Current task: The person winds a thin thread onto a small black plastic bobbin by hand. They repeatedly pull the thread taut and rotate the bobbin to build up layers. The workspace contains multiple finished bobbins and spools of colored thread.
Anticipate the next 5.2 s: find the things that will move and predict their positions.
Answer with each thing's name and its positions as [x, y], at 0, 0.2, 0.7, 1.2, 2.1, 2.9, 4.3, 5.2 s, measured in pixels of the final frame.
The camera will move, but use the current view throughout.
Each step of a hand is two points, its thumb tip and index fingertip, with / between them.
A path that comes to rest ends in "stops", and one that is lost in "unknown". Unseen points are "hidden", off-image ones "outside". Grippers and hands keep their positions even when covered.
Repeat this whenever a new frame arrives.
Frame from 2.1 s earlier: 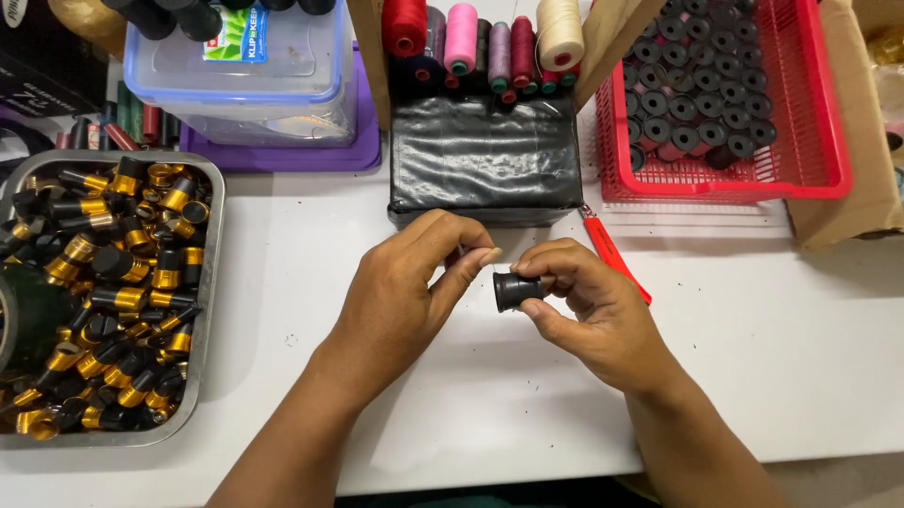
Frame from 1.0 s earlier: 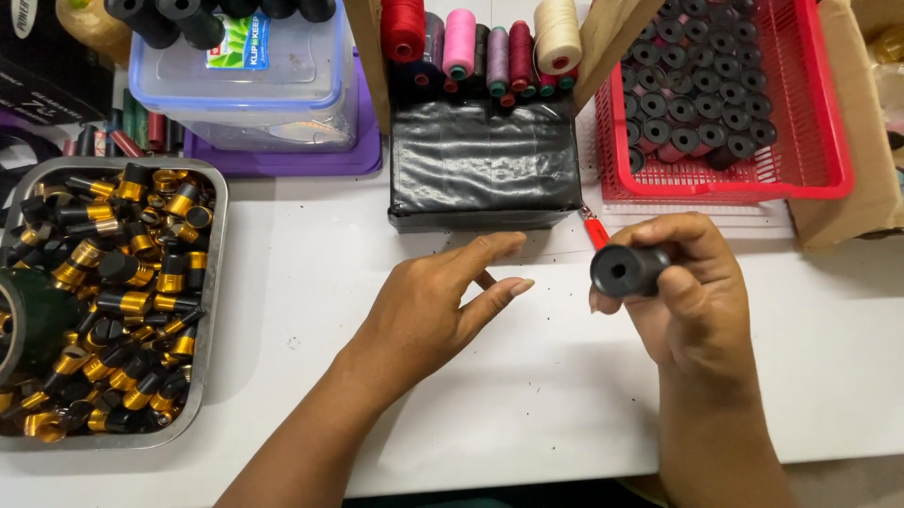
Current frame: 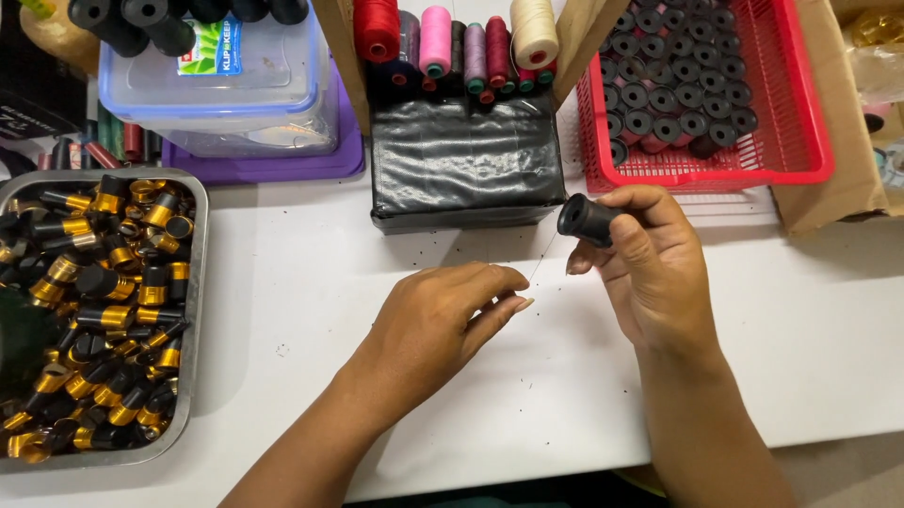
small black plastic bobbin: [589, 220] [580, 221] [552, 230] [525, 246] [499, 278] [495, 294] [601, 356] [591, 213]
thin dark thread: [544, 257] [540, 259] [529, 266] [502, 267] [475, 260] [471, 269] [531, 292] [544, 268]
left hand: [523, 300]/[518, 292] [524, 298]/[518, 296] [518, 297]/[511, 300] [492, 279]/[481, 283] [461, 247]/[454, 252] [461, 248]/[455, 252] [486, 280]/[470, 197] [516, 347]/[516, 322]
right hand: [624, 222]/[608, 207] [610, 219]/[596, 206] [575, 228]/[568, 216] [543, 245]/[540, 232] [511, 271]/[509, 262] [504, 290]/[495, 278] [636, 374]/[617, 330] [617, 210]/[607, 197]

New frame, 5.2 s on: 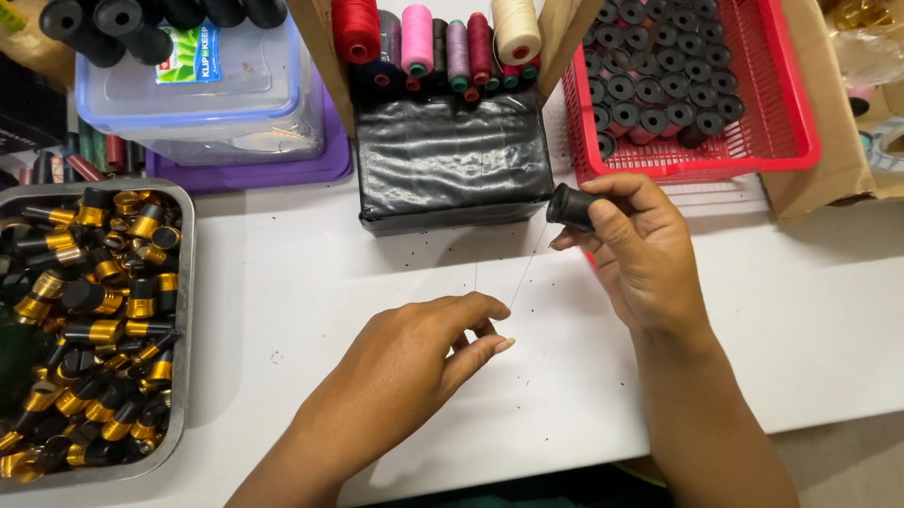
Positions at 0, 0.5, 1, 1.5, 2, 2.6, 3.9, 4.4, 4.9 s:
small black plastic bobbin: [573, 207] [503, 253] [484, 281] [479, 297] [487, 316] [557, 334] [524, 240] [486, 279] [478, 305]
thin dark thread: [528, 265] [482, 274] [455, 266] [449, 273] [459, 282] [497, 288] [496, 278] [460, 264] [453, 278]
left hand: [502, 345]/[502, 321] [466, 294]/[465, 295] [433, 258]/[429, 263] [429, 249]/[426, 255] [438, 247]/[435, 254] [458, 261]/[449, 270] [485, 312]/[480, 318] [442, 266]/[442, 274] [437, 254]/[437, 264]
right hand: [599, 204]/[589, 191] [512, 258]/[512, 235] [491, 296]/[490, 262] [488, 314]/[479, 279] [498, 338]/[491, 303] [576, 358]/[574, 310] [531, 249]/[531, 224] [492, 291]/[490, 264] [488, 322]/[477, 287]

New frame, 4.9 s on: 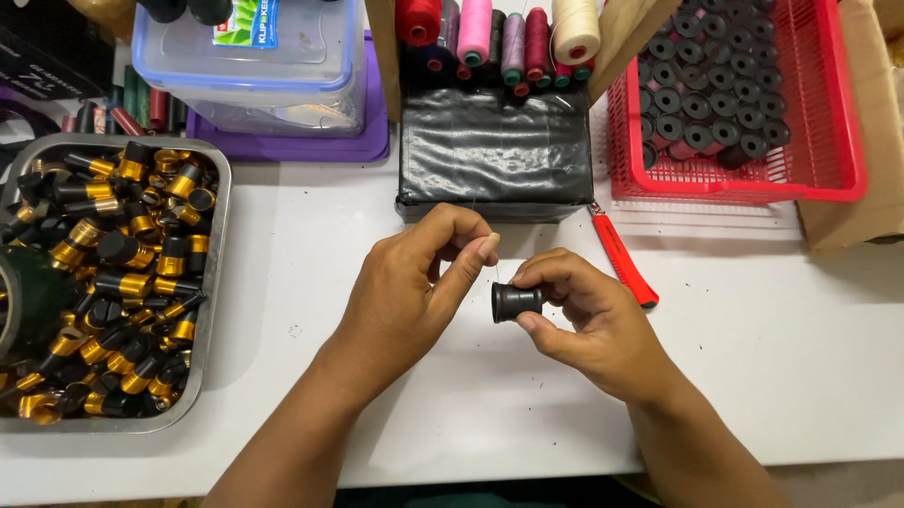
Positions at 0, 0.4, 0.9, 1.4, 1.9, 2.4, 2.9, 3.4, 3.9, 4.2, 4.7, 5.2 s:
small black plastic bobbin: [516, 301] [533, 303] [566, 272] [552, 260] [544, 263] [543, 260] [541, 262] [540, 264] [546, 262] [537, 258] [538, 262] [550, 261]
thin dark thread: [497, 270] [509, 269] [532, 257] hidden hidden hidden hidden hidden hidden hidden hidden hidden
left hand: [490, 243]/[486, 253] [496, 246]/[493, 257] [519, 265]/[514, 276] [532, 280]/[538, 247] [524, 268]/[532, 253] [523, 270]/[530, 256] [521, 269]/[525, 258] [522, 269]/[525, 263] [529, 273]/[530, 253] [518, 259]/[520, 259] [520, 262]/[521, 265] [528, 275]/[536, 247]
right hand: [523, 318]/[517, 282] [540, 327]/[541, 290] [566, 298]/[587, 264] [560, 282]/[551, 248] [541, 288]/[540, 246] [530, 282]/[541, 244] [529, 282]/[537, 245] [529, 286]/[534, 245] [539, 281]/[543, 246] [523, 284]/[533, 235] [527, 279]/[529, 245] [543, 286]/[548, 235]

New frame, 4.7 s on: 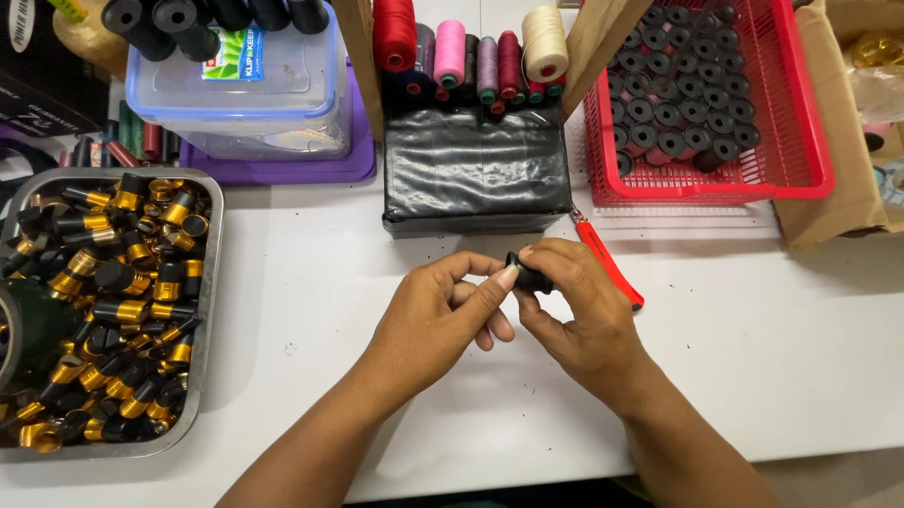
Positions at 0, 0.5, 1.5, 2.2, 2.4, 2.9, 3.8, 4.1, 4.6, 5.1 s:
left hand: [510, 273]/[513, 276] [519, 285]/[526, 257] [522, 285]/[530, 253] [523, 289]/[530, 250] [522, 289]/[529, 249] [524, 286]/[530, 253] [508, 273]/[513, 274] [510, 306]/[516, 309] [495, 262]/[499, 269] [484, 253]/[489, 264]
right hand: [520, 289]/[519, 256] [534, 295]/[537, 246] [542, 293]/[545, 254] [542, 295]/[546, 248] [540, 297]/[543, 255] [544, 295]/[552, 259] [546, 290]/[544, 245] [557, 272]/[538, 242] [542, 282]/[517, 254] [529, 288]/[513, 265]

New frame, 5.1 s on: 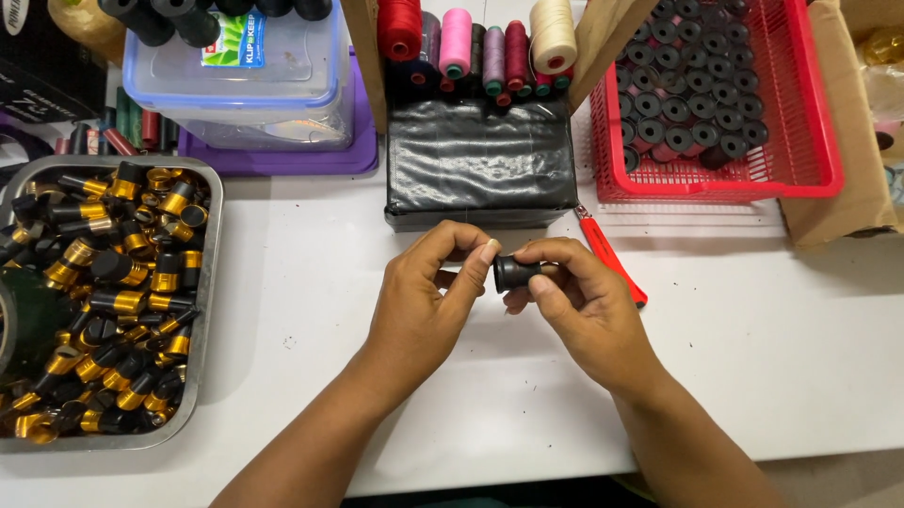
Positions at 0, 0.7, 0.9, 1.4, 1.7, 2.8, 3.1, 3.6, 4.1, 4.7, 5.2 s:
small black plastic bobbin: [516, 272] [511, 276] [506, 275] [504, 284] [503, 286] [555, 245] [554, 242] [554, 240] [554, 241] [559, 231] [526, 250]
thin dark thread: hidden hidden hidden hidden hidden [522, 273] [521, 273] [521, 277] [522, 279] [525, 273] [506, 285]
left hand: [488, 247]/[493, 258] [479, 241]/[487, 250] [475, 236]/[483, 248] [474, 236]/[482, 247] [476, 240]/[483, 253] [523, 300]/[527, 240] [523, 300]/[524, 240] [527, 302]/[527, 251] [527, 302]/[524, 251] [516, 297]/[517, 295] [500, 305]/[488, 310]
right hand: [532, 283]/[516, 260] [521, 290]/[507, 257] [519, 291]/[506, 260] [506, 310]/[504, 268] [513, 309]/[507, 264] [557, 258]/[562, 227] [571, 253]/[560, 224] [582, 238]/[557, 220] [579, 243]/[557, 228] [583, 234]/[570, 212] [536, 265]/[530, 234]

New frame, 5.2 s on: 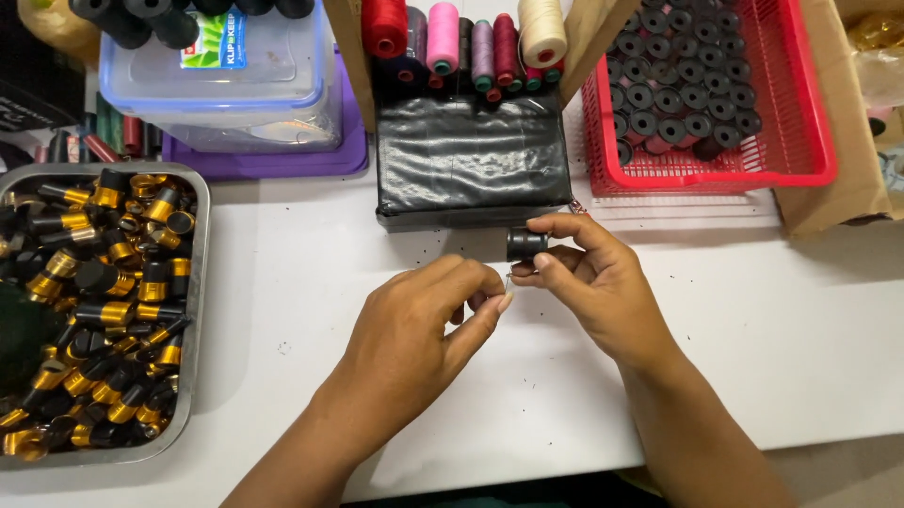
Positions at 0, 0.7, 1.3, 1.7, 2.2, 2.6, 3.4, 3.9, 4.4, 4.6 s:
small black plastic bobbin: [527, 246] [497, 312] [622, 324] [625, 232] [580, 222] [499, 293] [540, 366] [643, 274] [615, 216] [592, 218]
thin dark thread: [507, 281] [461, 281] [529, 280] [555, 264] [543, 278] [467, 274] [490, 304] [551, 265] [561, 269] [550, 274]
left hand: [502, 302]/[490, 307] [430, 225]/[424, 240] [506, 304]/[492, 215] [535, 353]/[527, 272] [525, 331]/[524, 334] [447, 251]/[450, 247] [445, 239]/[438, 247] [516, 321]/[507, 237] [532, 344]/[531, 327] [526, 332]/[522, 337]
right hand: [537, 260]/[530, 229] [516, 329]/[504, 292] [660, 340]/[639, 288] [660, 242]/[648, 214] [604, 227]/[601, 209] [512, 304]/[510, 276] [565, 381]/[550, 339] [686, 290]/[668, 249] [645, 220]/[633, 200] [618, 220]/[613, 202]

